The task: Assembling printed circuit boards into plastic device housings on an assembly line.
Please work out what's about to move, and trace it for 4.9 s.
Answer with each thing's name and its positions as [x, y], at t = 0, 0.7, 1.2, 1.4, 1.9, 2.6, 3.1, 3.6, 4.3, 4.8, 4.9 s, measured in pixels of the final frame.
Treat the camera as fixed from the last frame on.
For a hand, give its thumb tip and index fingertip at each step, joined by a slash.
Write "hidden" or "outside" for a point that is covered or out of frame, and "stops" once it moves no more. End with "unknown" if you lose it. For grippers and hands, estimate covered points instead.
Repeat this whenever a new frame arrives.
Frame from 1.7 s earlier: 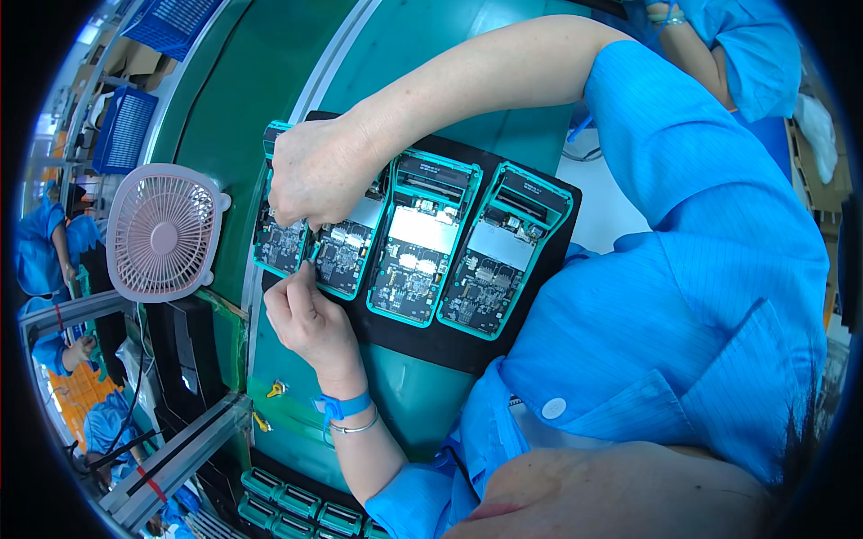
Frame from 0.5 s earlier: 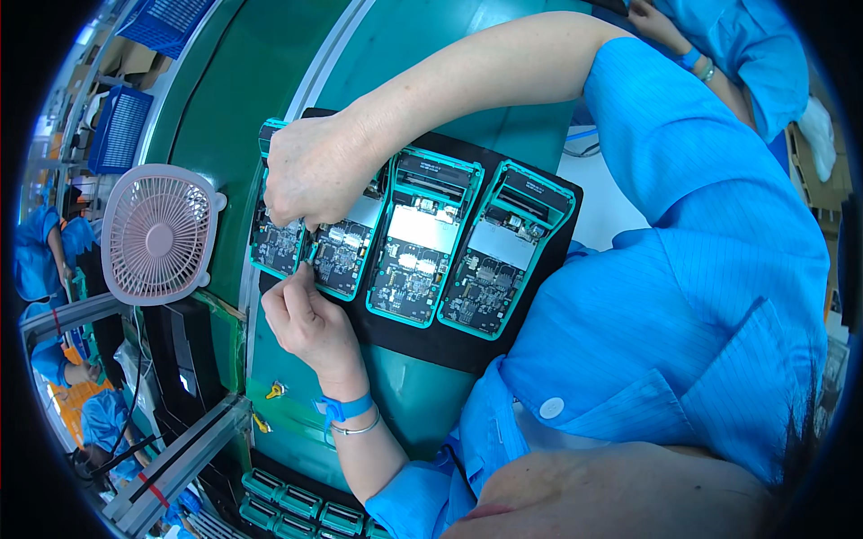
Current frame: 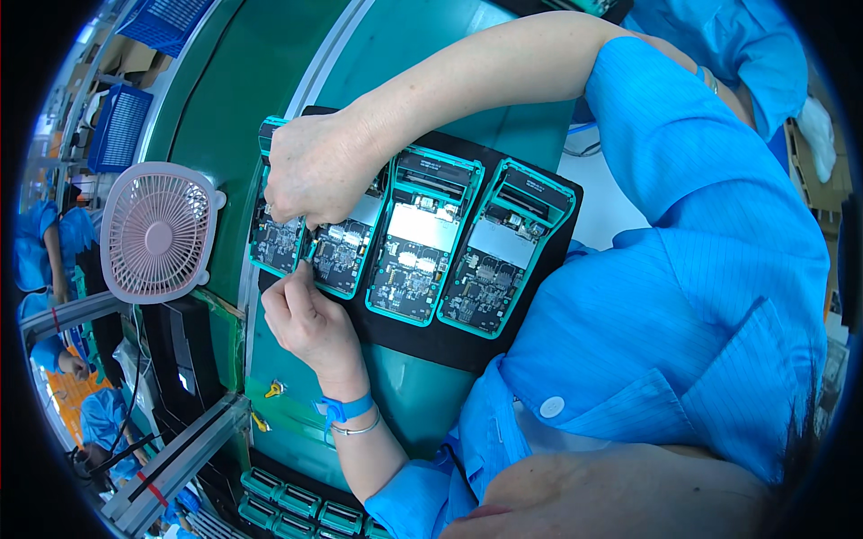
black metal tweezers: [306, 233] [306, 233] [306, 232] [306, 232] [305, 231] [362, 248] stops
small teal pry tool: [311, 252] [311, 252] [310, 251] [310, 251] [329, 262] [357, 277] [367, 277] stops
left hand: [307, 278]/[305, 267] [303, 275]/[303, 266] [302, 275]/[303, 266] [303, 273]/[303, 266] [306, 275]/[310, 261] [352, 299]/[350, 292] [362, 299]/[360, 288] [359, 297]/[357, 290] [363, 294]/[361, 288] [362, 302]/[360, 286] [362, 303]/[360, 287]
right hand: [315, 222]/[303, 208] [317, 222]/[307, 206] [318, 223]/[304, 207] [318, 222]/[305, 208] [319, 222]/[305, 208] [375, 248]/[365, 220] [378, 246]/[370, 217] [379, 246]/[372, 218] [382, 247]/[379, 216] [381, 255]/[377, 220] [380, 255]/[375, 222]

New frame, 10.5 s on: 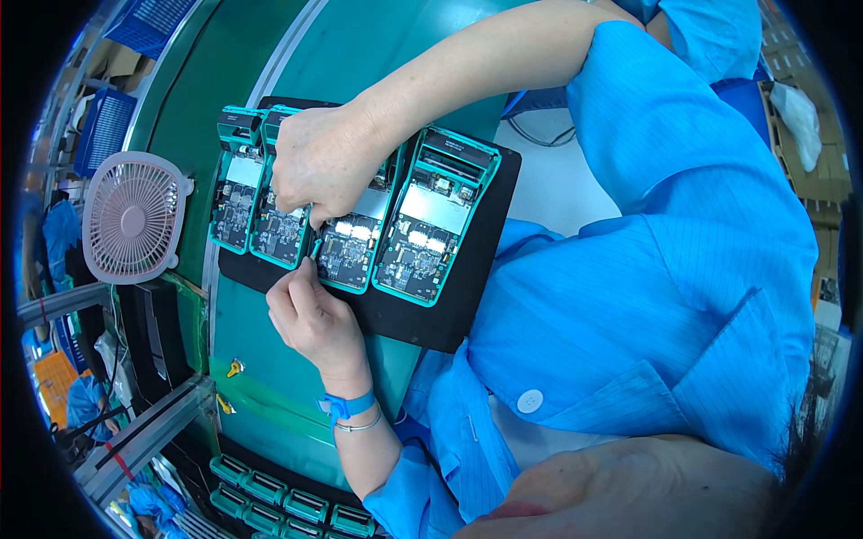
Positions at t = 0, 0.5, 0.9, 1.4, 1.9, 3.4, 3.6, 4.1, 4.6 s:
black metal tweezers: [309, 222] [306, 221] [310, 222] [311, 223] [310, 224] [374, 232] stops
small teal pry tool: [316, 251] [311, 250] [316, 250] [318, 249] [317, 248] [377, 256] stops
left hand: [311, 273]/[308, 261] [305, 269]/[303, 262] [311, 275]/[308, 258] [312, 274]/[310, 258] [310, 275]/[309, 257] [367, 281]/[369, 266] stops
right hand: [324, 223]/[311, 198] [319, 219]/[314, 189] [324, 224]/[315, 198] [324, 222]/[311, 201] [325, 224]/[311, 205] [389, 227]/[379, 200] [391, 229]/[381, 201] [390, 233]/[374, 209] [394, 232]/[380, 212]

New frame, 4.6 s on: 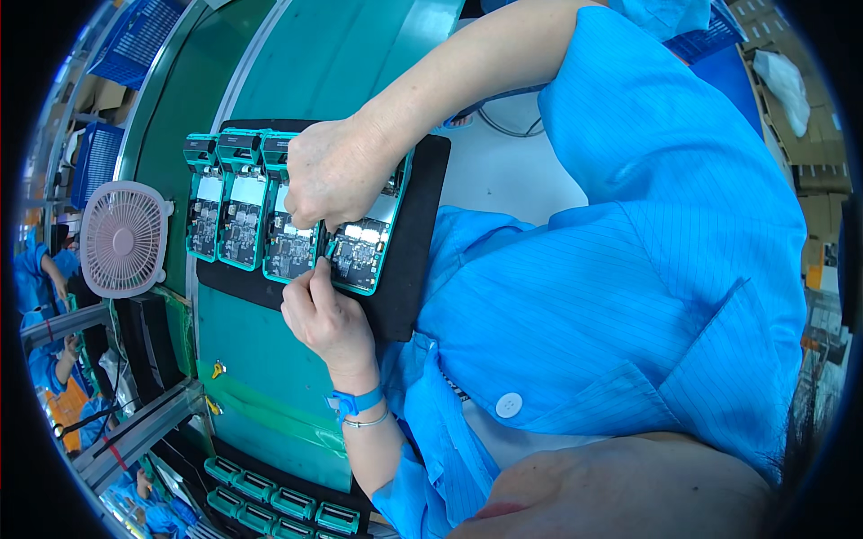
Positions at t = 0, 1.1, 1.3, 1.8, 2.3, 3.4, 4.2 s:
black tray with four teal housings: [317, 228] [333, 115] [342, 60] [309, 111] [309, 111] hidden hidden
black trays with rows of teal housings: [278, 503] [278, 503] [278, 503] [278, 503] [278, 503] [293, 493] [285, 432]
black metal tweezers: [322, 233] [423, 479] [379, 482] outside [251, 437] [259, 459] [228, 314]
small teal pry tool: [329, 249] [262, 179] [290, 112] [351, 305] outside hidden hidden
left hand: [319, 278]/[321, 259] [324, 207]/[247, 167] [335, 133]/[260, 105] [380, 308]/[334, 300] outside [296, 530]/[304, 529] [274, 491]/[286, 490]
right hand: [336, 229]/[323, 213] outside outside outside [263, 452]/[274, 444] [283, 470]/[277, 467] [253, 339]/[254, 336]

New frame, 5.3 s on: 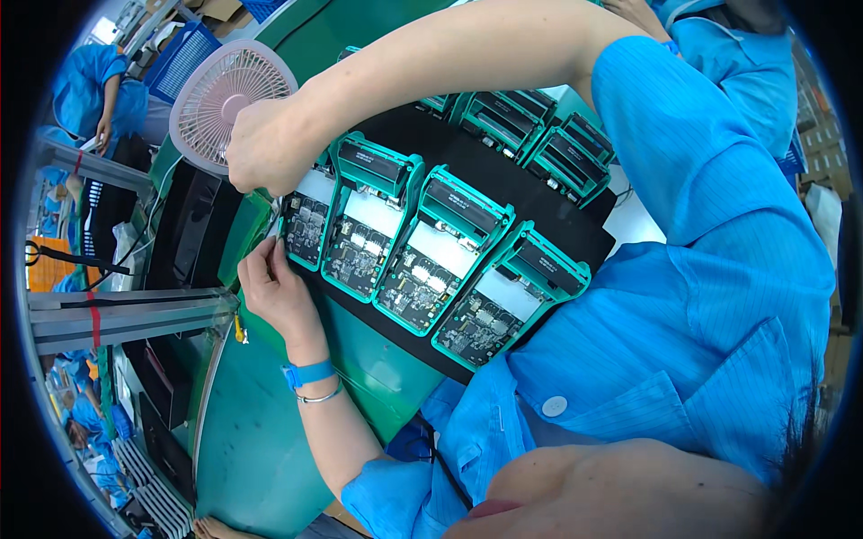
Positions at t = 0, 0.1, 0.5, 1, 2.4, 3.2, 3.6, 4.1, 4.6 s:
black metal tweezers: [279, 205] [279, 207] [283, 210] [284, 214] [286, 215] [285, 216] [282, 220] [328, 236] [328, 240]
small teal pry tool: [280, 230] [280, 232] [287, 231] [287, 233] [288, 231] [294, 244] [298, 251] [330, 255] [331, 254]
left hand: [275, 245]/[271, 241] [278, 247]/[274, 242] [283, 246]/[279, 242] [282, 246]/[280, 243] [282, 246]/[279, 242] [285, 245]/[283, 245] [292, 268]/[292, 266] [323, 272]/[320, 269] [326, 272]/[324, 268]
right hand: [277, 183]/[268, 177] [278, 186]/[267, 183] [285, 191]/[272, 189] [289, 195]/[279, 186] [290, 200]/[281, 187] [290, 201]/[280, 192] [300, 212]/[287, 196] [337, 216]/[327, 200] [342, 226]/[329, 206]

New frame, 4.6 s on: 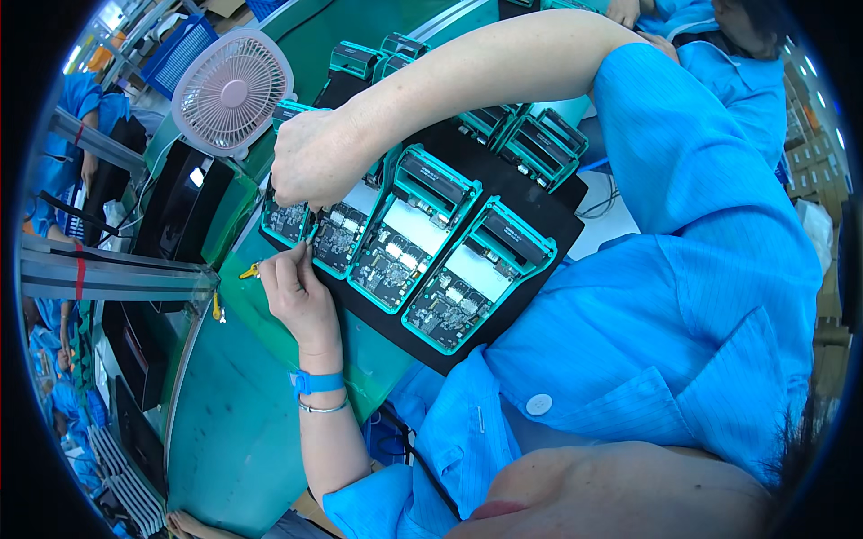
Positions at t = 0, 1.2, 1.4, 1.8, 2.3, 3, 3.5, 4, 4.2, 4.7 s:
black metal tweezers: [309, 218] hidden hidden [361, 246] [359, 252] [362, 249] [362, 251] [411, 290] [416, 293] [411, 299]
small teal pry tool: [311, 234] [328, 260] [346, 259] [356, 262] [356, 268] [358, 262] [382, 281] [406, 301] stops
left hand: [305, 252]/[303, 247] [321, 276]/[320, 272] [338, 278]/[335, 274] [349, 280]/[346, 276] [349, 281]/[347, 276] [351, 280]/[349, 276] [352, 284]/[356, 280] [395, 321]/[396, 312] [402, 322]/[404, 313] [402, 323]/[404, 314]
right hand: [323, 206]/[313, 187] [344, 217]/[328, 199] [376, 218]/[364, 205] [382, 220]/[367, 210] [378, 229]/[370, 213] [381, 221]/[371, 215] [381, 225]/[370, 216] [449, 266]/[430, 249] [454, 268]/[434, 251] [444, 267]/[433, 257]

